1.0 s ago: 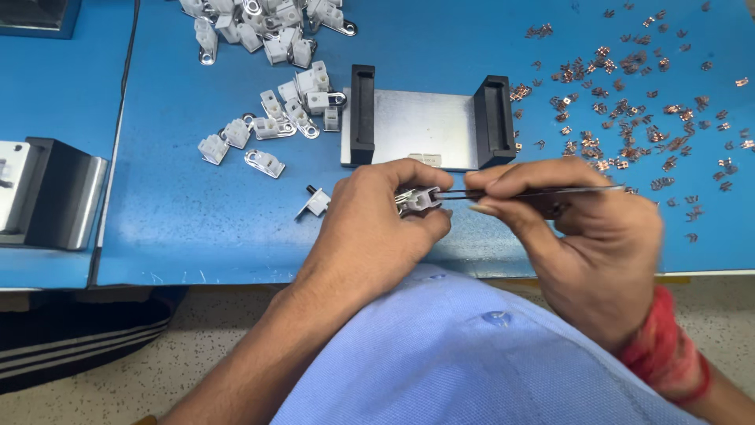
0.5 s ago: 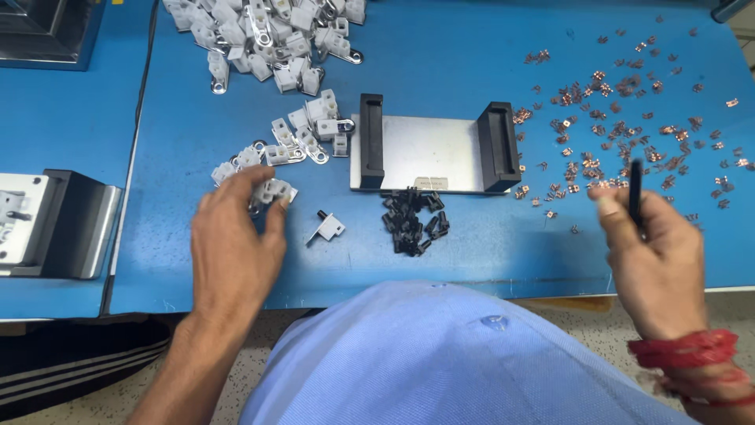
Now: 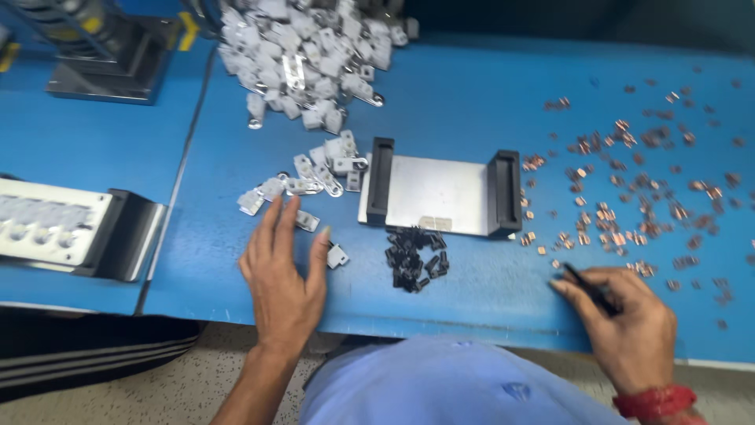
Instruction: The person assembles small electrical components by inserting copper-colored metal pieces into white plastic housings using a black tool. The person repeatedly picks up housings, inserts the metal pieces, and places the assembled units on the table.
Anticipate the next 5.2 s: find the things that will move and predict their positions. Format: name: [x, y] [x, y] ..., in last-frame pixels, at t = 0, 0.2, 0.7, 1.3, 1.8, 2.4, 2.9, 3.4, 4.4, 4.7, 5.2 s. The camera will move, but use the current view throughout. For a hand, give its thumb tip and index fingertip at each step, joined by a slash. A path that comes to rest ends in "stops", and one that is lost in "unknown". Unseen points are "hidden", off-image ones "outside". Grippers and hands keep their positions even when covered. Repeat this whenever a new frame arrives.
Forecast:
black tweezers: [590, 289] [581, 291] [578, 294] [586, 302] [574, 307] [581, 303] [580, 300] [581, 299] [582, 294] [590, 299] [619, 276]
white plastic housing with metal tab: [291, 223] [296, 227] [309, 235] [286, 228] stops
white housing with black plunger: [337, 255] [337, 255] [337, 255] [337, 255] [337, 255] [330, 245] [323, 239] [325, 241] [307, 241] stops
left hand: [324, 233]/[294, 199] [355, 249]/[321, 210] [367, 246]/[321, 208] [366, 243]/[315, 206] [358, 246]/[306, 205] [353, 242]/[314, 208] [341, 236]/[330, 211] [344, 238]/[338, 212] [331, 238]/[320, 211] [385, 249]/[366, 236] [478, 257]/[467, 245]
right hand: [562, 286]/[575, 276] [551, 294]/[552, 278] [562, 299]/[550, 283] [562, 295]/[557, 281] [555, 297]/[551, 283] [556, 296]/[556, 279] [556, 293]/[556, 276] [556, 292]/[554, 277] [561, 286]/[561, 273] [564, 290]/[564, 279] [581, 289]/[579, 270]

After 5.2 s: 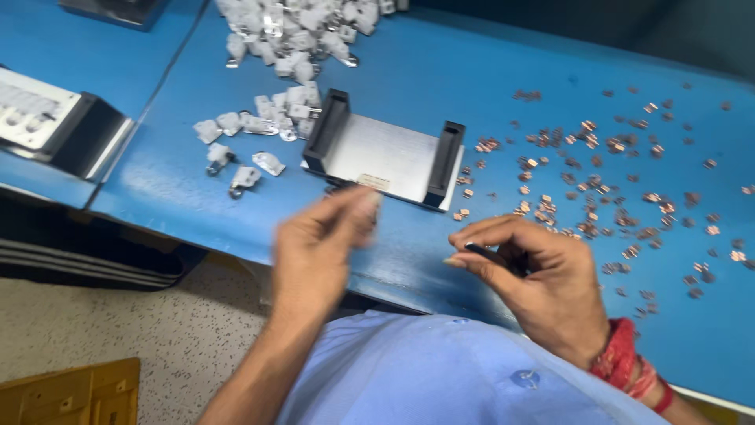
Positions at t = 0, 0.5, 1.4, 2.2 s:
black tweezers: [495, 257] [379, 239] [381, 176] [403, 218]
white plastic housing with metal tab: [268, 163] [268, 163] [331, 186] [365, 219]
left hand: [367, 212]/[369, 204] [320, 230]/[339, 206] [308, 197]/[320, 161] [361, 233]/[377, 211]
right hand: [459, 263]/[461, 245] [355, 251]/[359, 228] [351, 196]/[364, 182] [378, 223]/[381, 196]

